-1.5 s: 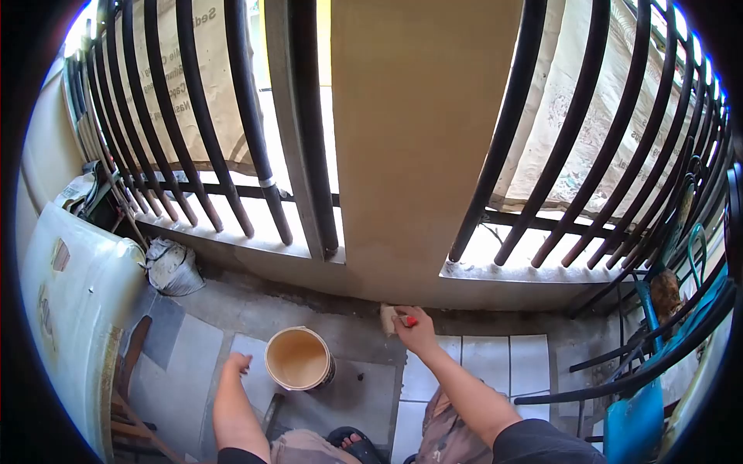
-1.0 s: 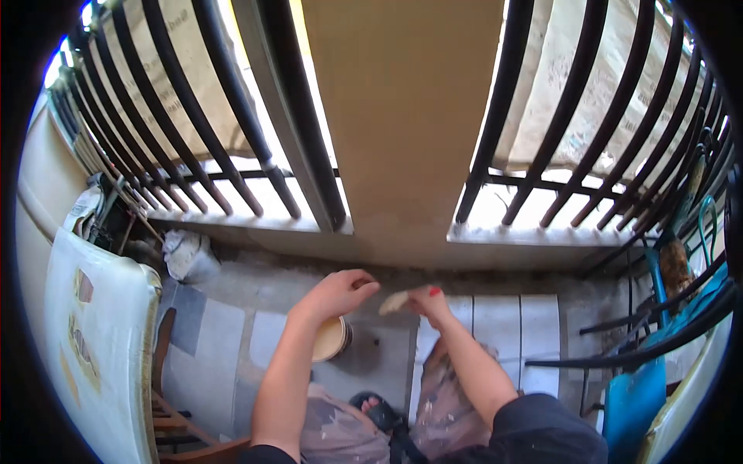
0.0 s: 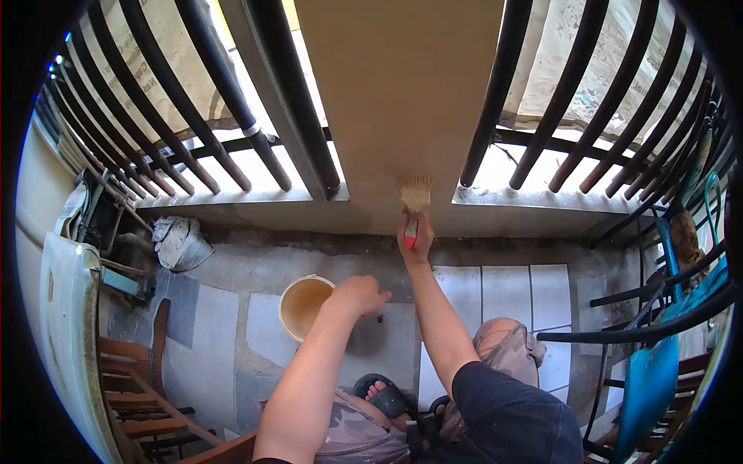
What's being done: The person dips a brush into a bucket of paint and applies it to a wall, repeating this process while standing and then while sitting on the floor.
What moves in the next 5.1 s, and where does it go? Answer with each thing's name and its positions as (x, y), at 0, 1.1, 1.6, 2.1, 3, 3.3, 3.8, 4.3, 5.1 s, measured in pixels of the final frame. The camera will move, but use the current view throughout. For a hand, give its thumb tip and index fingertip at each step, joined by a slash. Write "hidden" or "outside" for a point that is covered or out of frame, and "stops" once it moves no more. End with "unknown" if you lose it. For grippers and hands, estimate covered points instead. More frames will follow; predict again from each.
paintbrush with red-tipped handle: (414, 209) (442, 161) (445, 173) (465, 122) (427, 229) (432, 237) (428, 189) (393, 190) (380, 183)
left hand: (388, 296)/(371, 303) (417, 297)/(398, 298) (389, 294)/(378, 294) (386, 288)/(376, 289) (401, 297)/(389, 296) (425, 348)/(408, 340) (431, 376)/(417, 367) (433, 380)/(419, 369) (400, 386)/(386, 378)
right hand: (406, 215)/(412, 214) (439, 158)/(443, 159) (443, 170)/(448, 172) (462, 129)/(465, 132) (424, 230)/(427, 231) (428, 239)/(431, 240) (422, 200)/(426, 198) (384, 196)/(390, 188) (372, 192)/(376, 189)

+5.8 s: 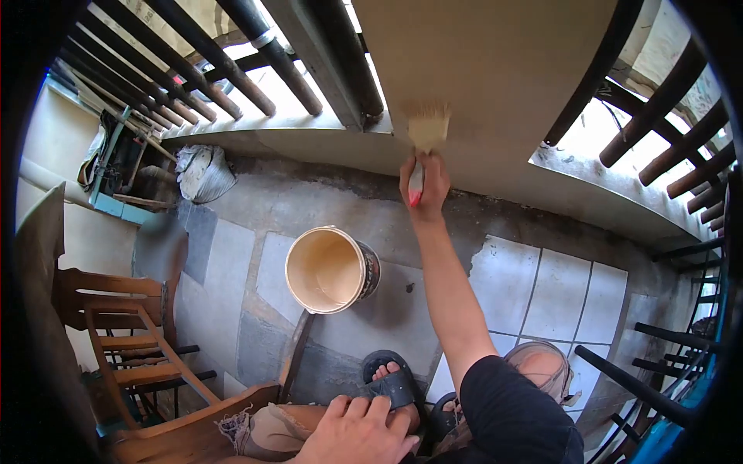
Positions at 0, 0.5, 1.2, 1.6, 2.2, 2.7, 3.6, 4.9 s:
paintbrush with red-tipped handle: (424, 146) (423, 130) (465, 127) (445, 191) (430, 84) (393, 34) (414, 126) (485, 216)
left hand: (413, 442)/(398, 422) (403, 433)/(386, 419) (425, 438)/(409, 419) (448, 423)/(436, 406) (443, 408)/(424, 388) (384, 414)/(369, 397) (399, 429)/(383, 410) (455, 435)/(449, 413)
right hand: (412, 159)/(418, 153) (410, 141)/(419, 134) (448, 141)/(460, 136) (438, 195)/(445, 194) (437, 108)/(442, 76) (411, 81)/(394, 61) (420, 162)/(411, 151) (491, 236)/(485, 224)

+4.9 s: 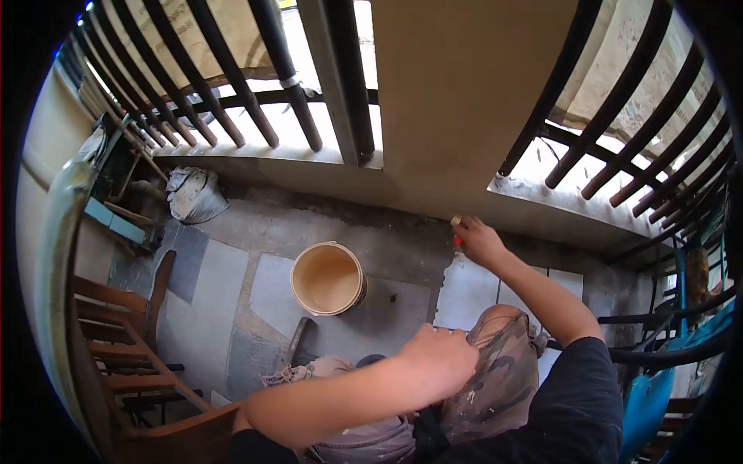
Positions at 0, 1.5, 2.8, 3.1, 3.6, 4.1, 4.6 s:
paintbrush with red-tipped handle: (456, 227) (453, 209) hidden (507, 286) (428, 295) (428, 290) (416, 276)
left hand: (464, 366)/(454, 353) (360, 376)/(371, 377) (432, 320)/(436, 295) (453, 306)/(448, 290) (385, 404)/(379, 398) (297, 415)/(292, 409) (288, 288)/(285, 284)
right hand: (462, 242)/(457, 233) (457, 213)/(453, 209) (490, 246)/(495, 235) (516, 286)/(523, 267) (442, 296)/(440, 283) (436, 285)/(436, 280) (427, 271)/(427, 265)

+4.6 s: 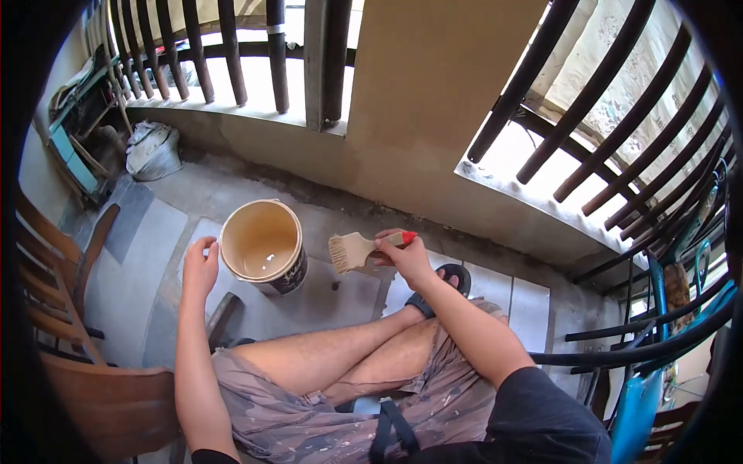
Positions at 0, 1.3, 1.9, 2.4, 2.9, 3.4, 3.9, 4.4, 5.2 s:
paintbrush with red-tipped handle: (366, 247) (253, 238) (258, 230) (251, 238) (283, 243) (295, 249) stops
left hand: (215, 240)/(214, 238) (225, 288)/(232, 285) (225, 288)/(233, 284) (228, 289)/(235, 287) (226, 293)/(230, 291) (230, 290)/(232, 291) (231, 289)/(231, 288) (230, 290)/(231, 290) (226, 292)/(227, 294)
right hand: (380, 240)/(381, 236) (248, 248)/(257, 241) (259, 222)/(264, 219) (251, 237)/(261, 232) (300, 236)/(301, 236) (315, 244)/(316, 242) stops

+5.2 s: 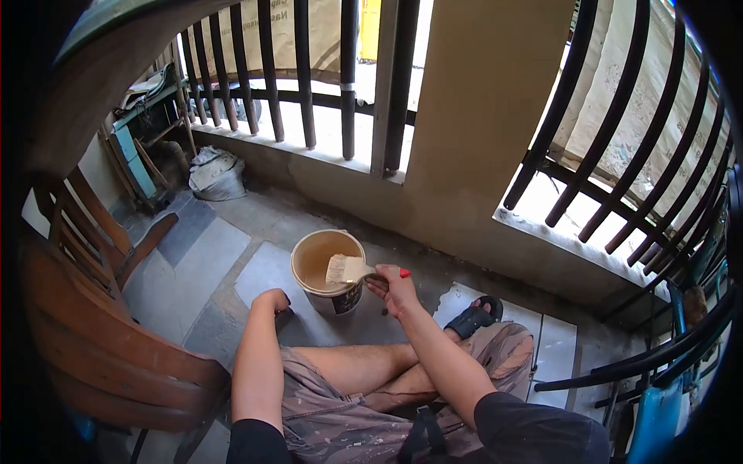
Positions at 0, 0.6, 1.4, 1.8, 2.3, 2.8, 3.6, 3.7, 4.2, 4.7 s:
paintbrush with red-tipped handle: (360, 270) (359, 263) (358, 263) (360, 266) (398, 233) (416, 176) (407, 147) (408, 151) (407, 187) (417, 203)
left hand: (283, 307)/(283, 310) (284, 305)/(283, 307) (283, 306)/(285, 306) (282, 306)/(284, 308) (286, 305)/(290, 304) (289, 303)/(291, 303) stops
right hand: (380, 268)/(380, 267) (380, 262)/(379, 262) (380, 262)/(380, 261) (383, 262)/(381, 263) (410, 230)/(410, 227) (411, 197)/(410, 192) (405, 164)/(405, 160) (403, 172)/(404, 167) (413, 195)/(410, 191) (415, 220)/(415, 215)

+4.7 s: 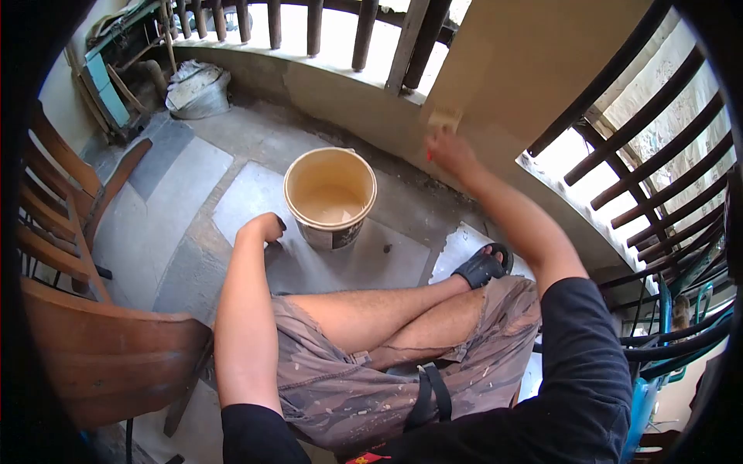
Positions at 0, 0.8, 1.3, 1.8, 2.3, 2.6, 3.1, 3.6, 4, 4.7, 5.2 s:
paintbrush with red-tipped handle: (440, 129) (451, 135) (482, 92) (448, 162) (490, 135) (466, 160) (498, 148) (528, 129) (486, 176) (496, 173) (539, 85)
right hand: (435, 147)/(436, 142) (446, 154)/(446, 148) (480, 106)/(477, 100) (455, 173)/(453, 165) (483, 154)/(482, 149) (470, 171)/(470, 165) (492, 170)/(490, 162) (520, 153)/(517, 140) (487, 193)/(484, 185) (488, 195)/(486, 188) (525, 114)/(525, 107)

